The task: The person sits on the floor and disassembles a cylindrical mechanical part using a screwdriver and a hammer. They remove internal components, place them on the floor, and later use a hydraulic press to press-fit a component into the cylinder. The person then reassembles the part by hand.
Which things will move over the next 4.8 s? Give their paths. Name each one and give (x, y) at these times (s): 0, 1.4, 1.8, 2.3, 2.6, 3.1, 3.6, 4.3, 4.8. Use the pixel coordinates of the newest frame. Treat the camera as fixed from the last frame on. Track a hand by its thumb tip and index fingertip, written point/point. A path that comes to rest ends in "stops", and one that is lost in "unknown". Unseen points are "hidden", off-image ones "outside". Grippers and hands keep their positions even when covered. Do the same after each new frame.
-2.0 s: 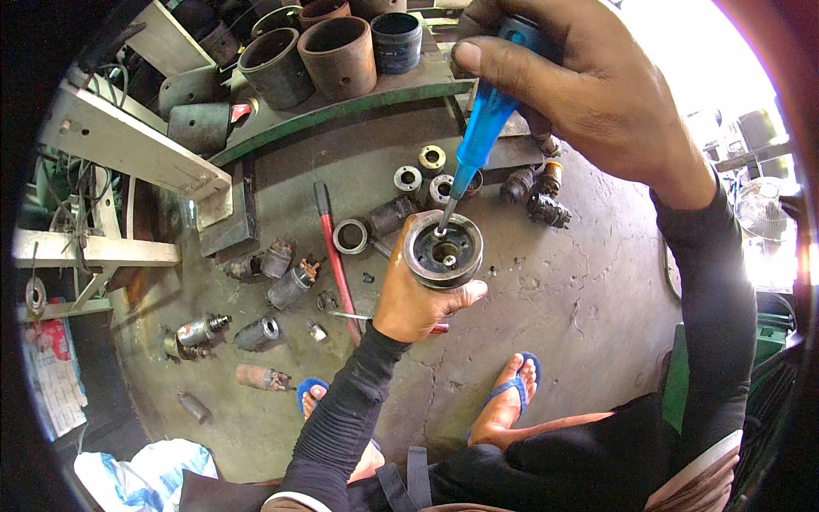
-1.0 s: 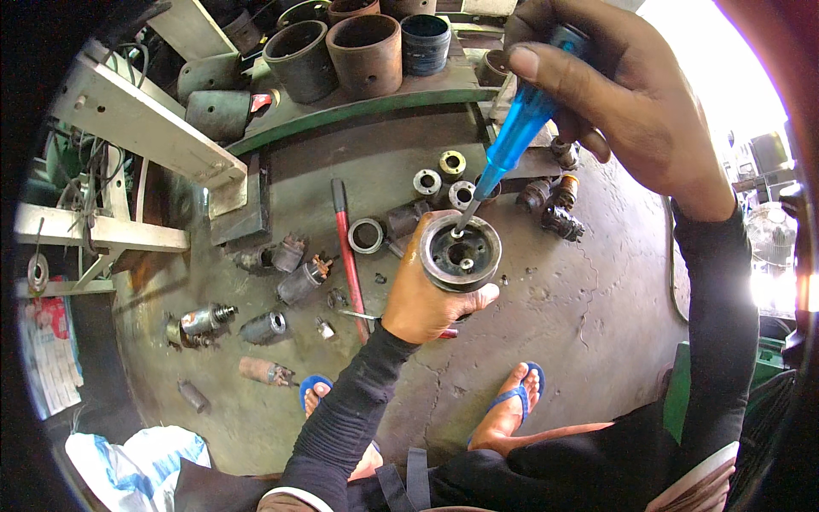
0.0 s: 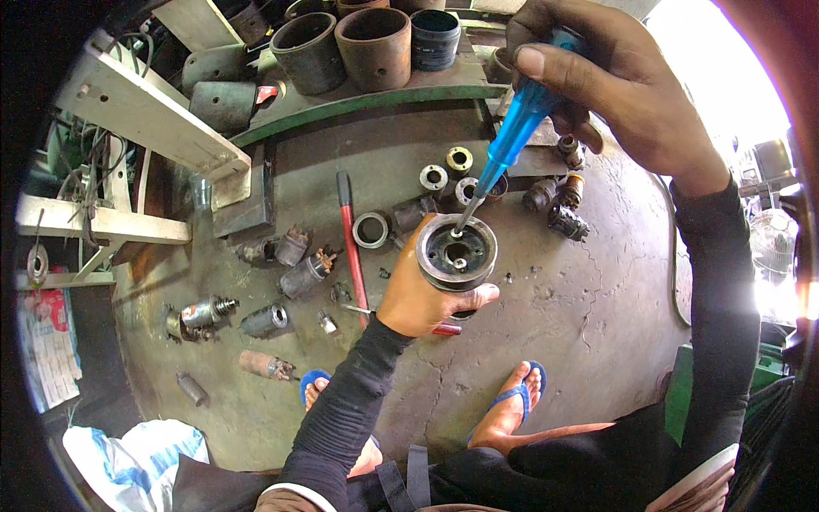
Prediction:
metal cylinder with grooved pulley: (456, 253) (456, 247) (476, 264) (489, 273) (491, 276) (488, 278) (486, 282) (497, 287) (498, 284)
blue-handled screwdriver: (516, 132) hidden (584, 219) (574, 260) (575, 266) (602, 259) (606, 255) (565, 284) (562, 272)
small silver screw: (456, 234) (461, 227) (469, 244) (477, 257) (479, 262) (475, 263) (474, 266) (496, 271) (493, 264)
left hand: (495, 296)/(469, 238) (486, 260)/(455, 211) (497, 275)/(466, 223) (512, 292)/(476, 225) (519, 294)/(477, 219) (520, 311)/(471, 222) (522, 315)/(474, 228) (519, 302)/(487, 226) (519, 301)/(488, 225)
right hand: (516, 55)/(519, 64) (493, 272)/(502, 243) (542, 237)/(535, 220) (527, 274)/(542, 276) (537, 277)/(540, 271) (569, 271)/(562, 260) (578, 264)/(560, 243) (540, 310)/(533, 288) (532, 302)/(525, 269)

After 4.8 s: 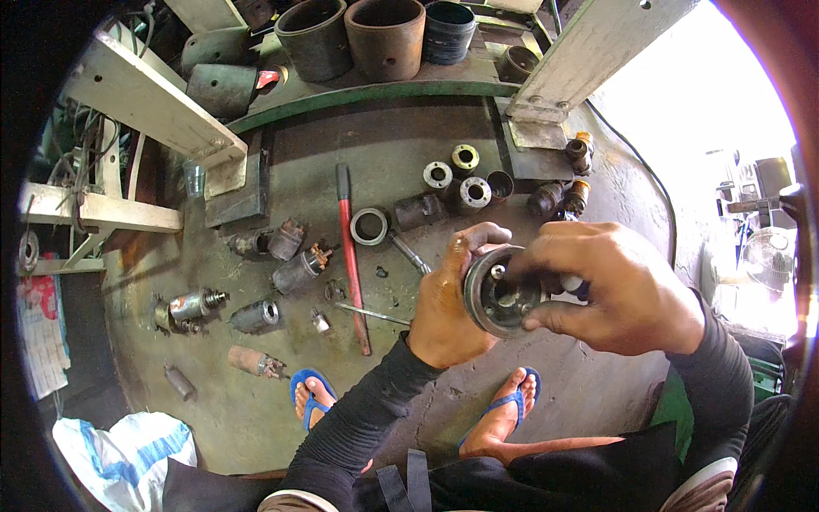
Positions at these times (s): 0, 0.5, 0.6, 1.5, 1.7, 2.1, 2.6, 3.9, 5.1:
metal cylinder with grooved pulley: (502, 292) (499, 277) (508, 278) (510, 278) (501, 269) (499, 271) (496, 271) (506, 277) (507, 279)
blue-handled screwdriver: (573, 285) (683, 284) (671, 297) (644, 268) (648, 253) (640, 272) (640, 272) (637, 226) (594, 126)
small silver screw: (498, 271) (487, 259) (498, 260) (504, 259) (495, 251) (493, 253) (487, 254) (504, 277) (576, 272)
left hand: (522, 310)/(495, 230) (526, 309)/(488, 225) (537, 314)/(498, 227) (539, 305)/(497, 226) (533, 297)/(485, 223) (530, 297)/(483, 224) (529, 301)/(485, 229) (541, 314)/(498, 228) (555, 344)/(512, 253)

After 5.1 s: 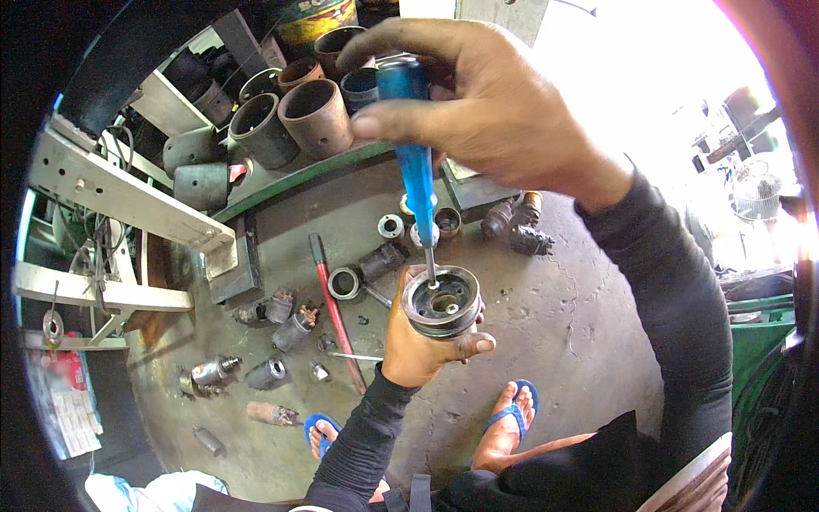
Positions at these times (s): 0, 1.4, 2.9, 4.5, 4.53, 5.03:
metal cylinder with grooved pulley: (443, 302) (444, 305) (448, 305) (414, 304) (411, 299) (411, 289)
blue-handled screwdriver: (415, 166) (478, 206) (480, 236) (483, 263) (487, 259) (489, 258)
small silver screw: (433, 284) (453, 287) (412, 300) (404, 293) (401, 289) (399, 279)
small silver screw: (452, 308) (457, 314) (463, 311) (428, 313) (425, 308) (403, 300)
left hand: (497, 350)/(449, 279) (477, 335)/(430, 283) (475, 325)/(427, 274) (438, 313)/(403, 274) (435, 310)/(399, 270) (434, 305)/(394, 259)
right hand: (353, 130)/(359, 74) (456, 198)/(437, 146) (478, 202)/(480, 159) (514, 240)/(515, 227) (520, 238)/(520, 225) (521, 244)/(521, 224)

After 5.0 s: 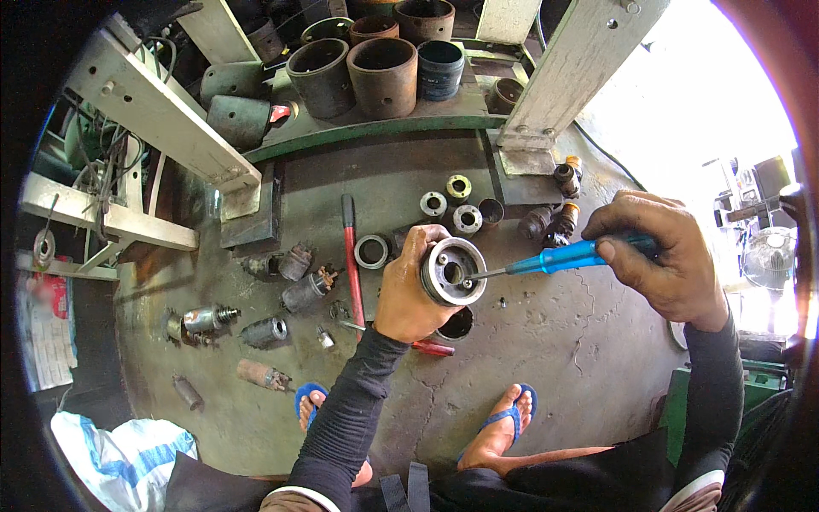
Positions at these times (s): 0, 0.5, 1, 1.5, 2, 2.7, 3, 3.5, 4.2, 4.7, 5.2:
metal cylinder with grooved pulley: (453, 271) (453, 270) (456, 272) (494, 280) (492, 284) (482, 294) (479, 291) (471, 288) (460, 288) (462, 294) (452, 285)
blue-handled screwdriver: (563, 259) (565, 256) (558, 247) (558, 191) (569, 206) (589, 265) (588, 266) (576, 270) (568, 278) (553, 302) (593, 284)
small silver screw: (443, 259) (443, 258) (446, 259) hidden hidden hidden hidden hidden hidden hidden (440, 275)
small silver screw: (467, 282) (464, 280) (467, 284) (492, 291) (516, 298) (499, 311) (497, 308) (485, 301) (474, 301) (473, 305) (466, 292)
left hand: (470, 293)/(445, 237) (473, 290)/(446, 235) (477, 299)/(452, 239) (505, 318)/(502, 260) (508, 329)/(494, 257) (490, 328)/(481, 259) (482, 322)/(477, 257) (475, 316)/(468, 254) (462, 314)/(457, 255) (467, 315)/(462, 261) (470, 314)/(446, 254)
right hand: (600, 253)/(597, 234) (608, 264)/(604, 239) (600, 240)/(584, 183) (542, 128)/(543, 89) (580, 154)/(553, 111) (624, 238)/(600, 202) (615, 244)/(598, 207) (603, 243)/(596, 218) (600, 271)/(590, 245) (586, 295)/(582, 282) (620, 298)/(617, 273)

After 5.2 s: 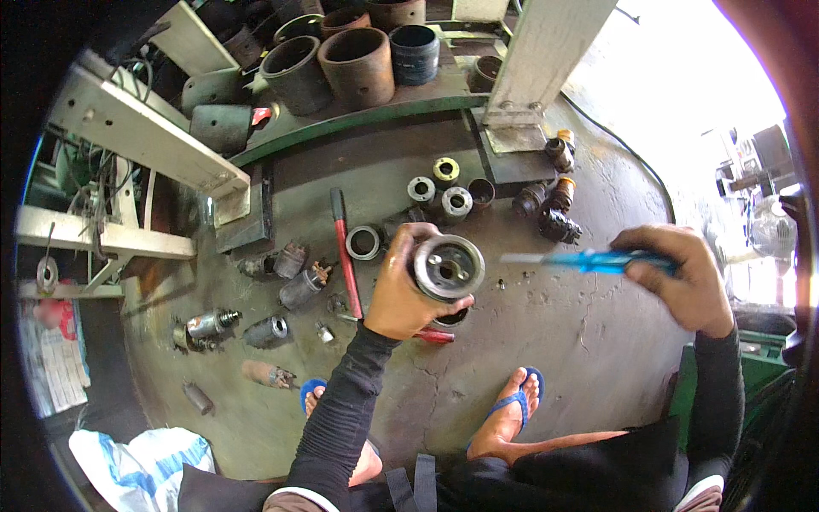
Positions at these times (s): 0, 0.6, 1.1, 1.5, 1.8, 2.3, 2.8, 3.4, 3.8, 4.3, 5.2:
metal cylinder with grooved pulley: (447, 269) (440, 298) (443, 310) (441, 295) (471, 179) (266, 101) (191, 143) hidden hidden hidden hidden
blue-handled screwdriver: (591, 261) (547, 295) (531, 286) (492, 285) (572, 199) (470, 283) (459, 276) (459, 276) (459, 276) hidden hidden
dark steel rod: (403, 259) (403, 259) (403, 259) (403, 259) (403, 259) (403, 259) (415, 207) (455, 54) hidden hidden hidden
left hand: (468, 298)/(437, 238) (471, 339)/(443, 262) (462, 352)/(443, 283) (464, 312)/(443, 270) (459, 209)/(469, 126) (211, 110)/(283, 42) (120, 140)/(214, 76) unknown
right hand: (624, 275)/(620, 248) (539, 323)/(532, 311) (524, 316)/(523, 304) (496, 313)/(509, 301) (549, 262)/(564, 264) (487, 314)/(496, 311) (405, 273)/(410, 266) (449, 83)/(473, 105) unknown

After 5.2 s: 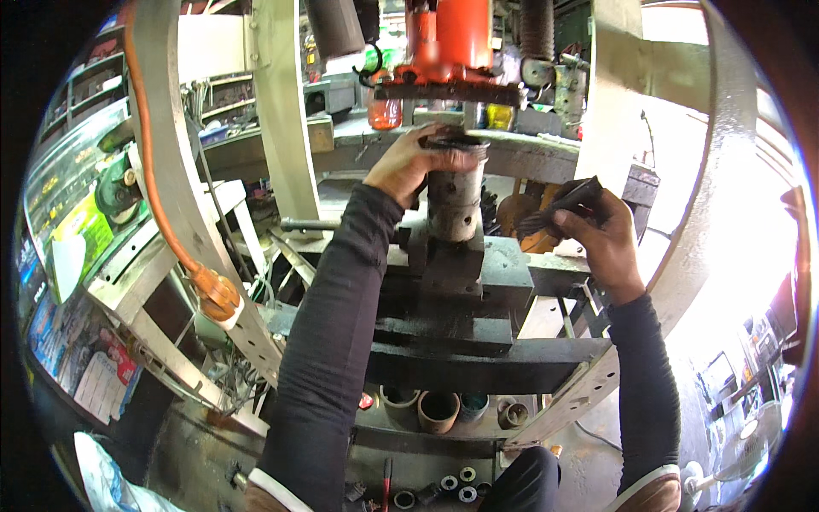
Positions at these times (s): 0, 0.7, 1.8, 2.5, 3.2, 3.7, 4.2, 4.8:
metal cylinder with grooved pulley: (454, 192) (439, 185) (451, 192) (448, 193) (449, 190) (452, 191) (460, 188) (453, 190)
dark steel rod: (569, 205) (462, 141) (451, 136) (444, 135) (447, 132) (449, 123) (459, 117) (455, 113)
left hand: (470, 159)/(476, 136) (484, 204)/(459, 160) (487, 184)/(467, 157) (481, 182)/(464, 158) (482, 181)/(467, 160) (482, 173)/(470, 157) (488, 165)/(477, 152) (483, 154)/(469, 145)
right hand: (559, 215)/(558, 201) (451, 167)/(468, 143) (524, 76)/(533, 76) (471, 57)/(478, 43) (487, 52)/(488, 48) (490, 56)/(507, 58) (496, 45)/(493, 49) (490, 56)/(503, 39)

